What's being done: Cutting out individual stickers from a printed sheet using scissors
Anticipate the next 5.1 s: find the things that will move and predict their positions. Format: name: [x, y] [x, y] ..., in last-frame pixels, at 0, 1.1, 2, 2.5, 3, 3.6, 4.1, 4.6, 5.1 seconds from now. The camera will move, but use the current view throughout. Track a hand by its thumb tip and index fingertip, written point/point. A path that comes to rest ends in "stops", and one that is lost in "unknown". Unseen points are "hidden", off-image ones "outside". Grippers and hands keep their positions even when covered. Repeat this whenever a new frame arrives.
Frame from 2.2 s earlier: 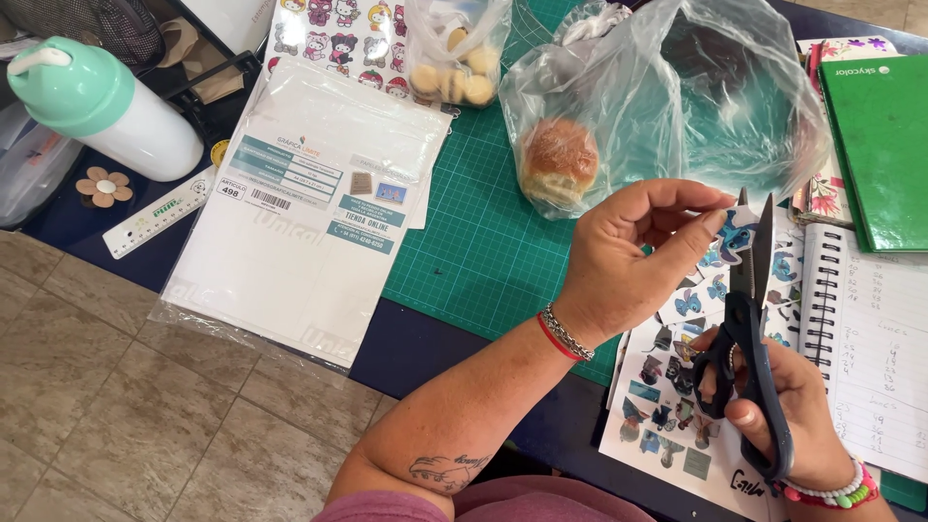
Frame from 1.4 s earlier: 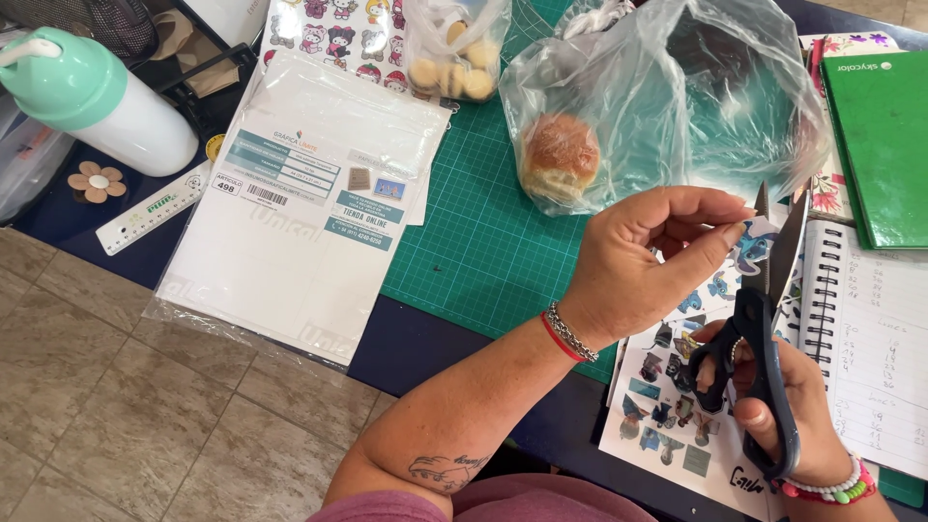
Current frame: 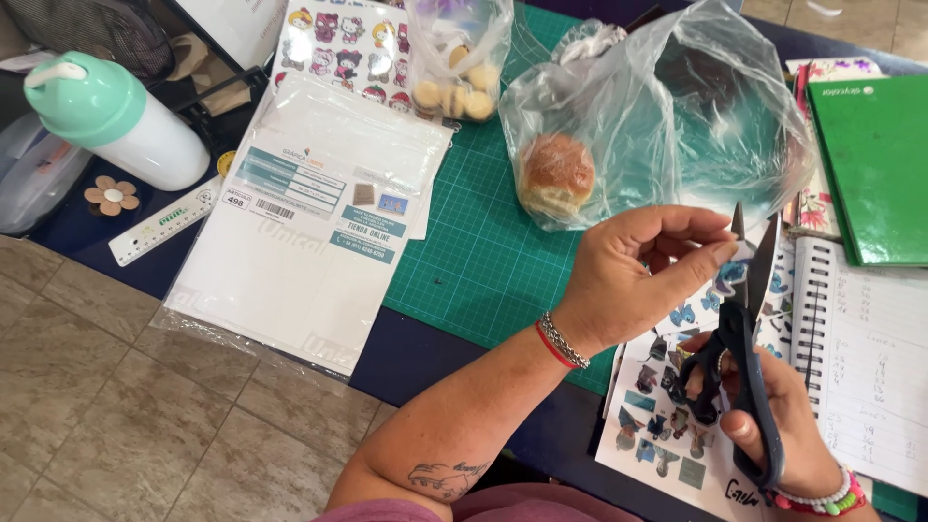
dark blue-handled scissors: [737, 328] [761, 328] [770, 330] [773, 332] [757, 336] [756, 335] stops
small blue cartoon sticker: [740, 252] [766, 289] [796, 290] [800, 293] [777, 299] [775, 297] [768, 293] [776, 288] [768, 282]
left hand: [727, 256]/[724, 230] [751, 284]/[756, 269] [760, 297]/[773, 279] [758, 300]/[766, 290] [754, 294]/[743, 290] [752, 290]/[741, 290] [743, 283]/[738, 280] [757, 293]/[743, 290] [748, 278]/[745, 275]
right hand: [732, 418]/[705, 367] [750, 421]/[701, 340] [747, 415]/[711, 346] [743, 417]/[711, 351] [734, 423]/[707, 348] [725, 416]/[708, 351] [729, 418]/[706, 354] [728, 414]/[712, 351] [733, 413]/[723, 376]

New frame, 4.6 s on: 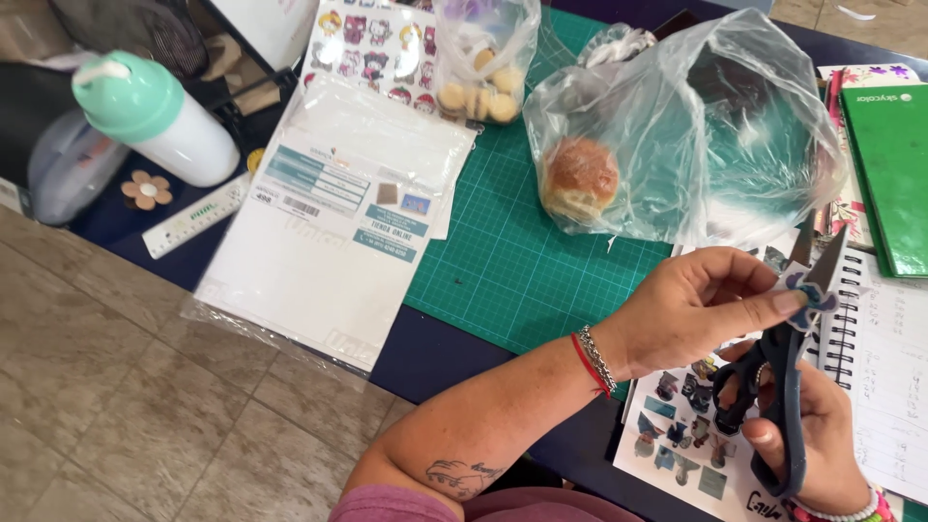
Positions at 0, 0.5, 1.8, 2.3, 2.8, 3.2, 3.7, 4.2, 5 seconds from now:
dark blue-handled scissors: [783, 345] [779, 339] [760, 344] [750, 337] [769, 342] [767, 345] [759, 345] [758, 346] [744, 341]
small blue cartoon sticker: [808, 297] [799, 291] [775, 264] [805, 257] [816, 286] [807, 285] [778, 273] [764, 255] [767, 230]
left hand: [787, 301]/[772, 298] [778, 287]/[775, 284] [762, 250]/[758, 235] [795, 276]/[781, 254] [817, 300]/[807, 278] [811, 303]/[804, 278] [783, 288]/[782, 270] [772, 278]/[773, 241] [765, 251]/[752, 219]
right hand: [752, 423]/[736, 360] [757, 423]/[747, 386] [753, 422]/[721, 374] [730, 414]/[710, 366] [762, 413]/[723, 352] [765, 420]/[723, 359] [754, 413]/[719, 374] [756, 413]/[720, 375] [739, 408]/[711, 375]

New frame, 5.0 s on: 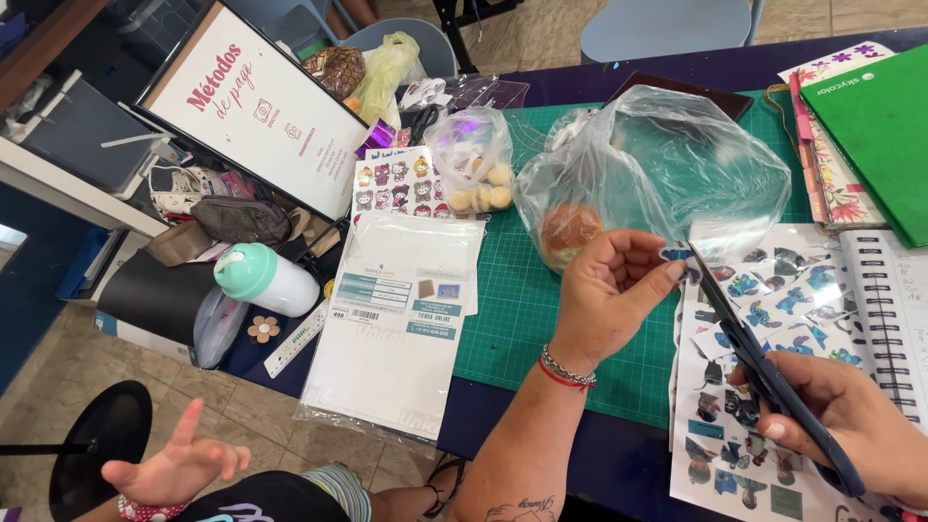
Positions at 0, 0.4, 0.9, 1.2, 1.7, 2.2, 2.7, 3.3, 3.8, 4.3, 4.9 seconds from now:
small blue cartoon sticker: [676, 254] [696, 260] [710, 272] [708, 272] [700, 267] [690, 268] [699, 278] [699, 280] [707, 289] stops
left hand: [678, 271]/[664, 248] [686, 276]/[689, 246] [695, 283]/[697, 256] [696, 283]/[695, 256] [688, 278]/[690, 253] [679, 275]/[684, 252] [688, 285]/[696, 257] [691, 284]/[696, 257] [700, 291]/[701, 268] [701, 294]/[701, 267] [701, 294]/[698, 278]
right hand: [755, 415]/[732, 388] [757, 414]/[724, 372] [761, 410]/[726, 369] [760, 413]/[728, 370] [759, 412]/[729, 375] [757, 419]/[728, 382] [758, 410]/[728, 375] [763, 415]/[734, 376] [760, 414]/[717, 365] [751, 418]/[710, 357] [761, 412]/[727, 354]

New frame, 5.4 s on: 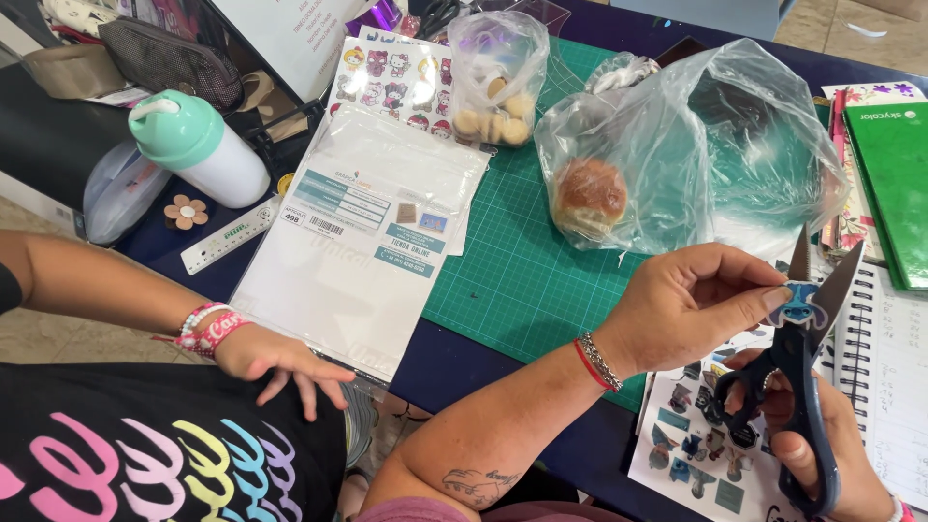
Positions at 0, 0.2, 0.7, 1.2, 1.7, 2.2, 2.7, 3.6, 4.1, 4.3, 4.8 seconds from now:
dark blue-handled scissors: [792, 352] [795, 352] [795, 355] [790, 355] [788, 352] [788, 350] [789, 349] [790, 352] [787, 356] [788, 358] [788, 372]
small blue cartoon sticker: [800, 306] [803, 306] [802, 307] [803, 309] [803, 307] [809, 303] [801, 298] [793, 310] [791, 309] [797, 312] [789, 321]
right hand: [784, 433]/[735, 360] [783, 432]/[737, 363] [785, 439]/[736, 368] [780, 438]/[734, 365] [770, 433]/[737, 366] [766, 429]/[734, 371] [770, 431]/[734, 369] [785, 439]/[743, 372] [788, 441]/[745, 383] [796, 441]/[750, 389] [794, 442]/[757, 395]

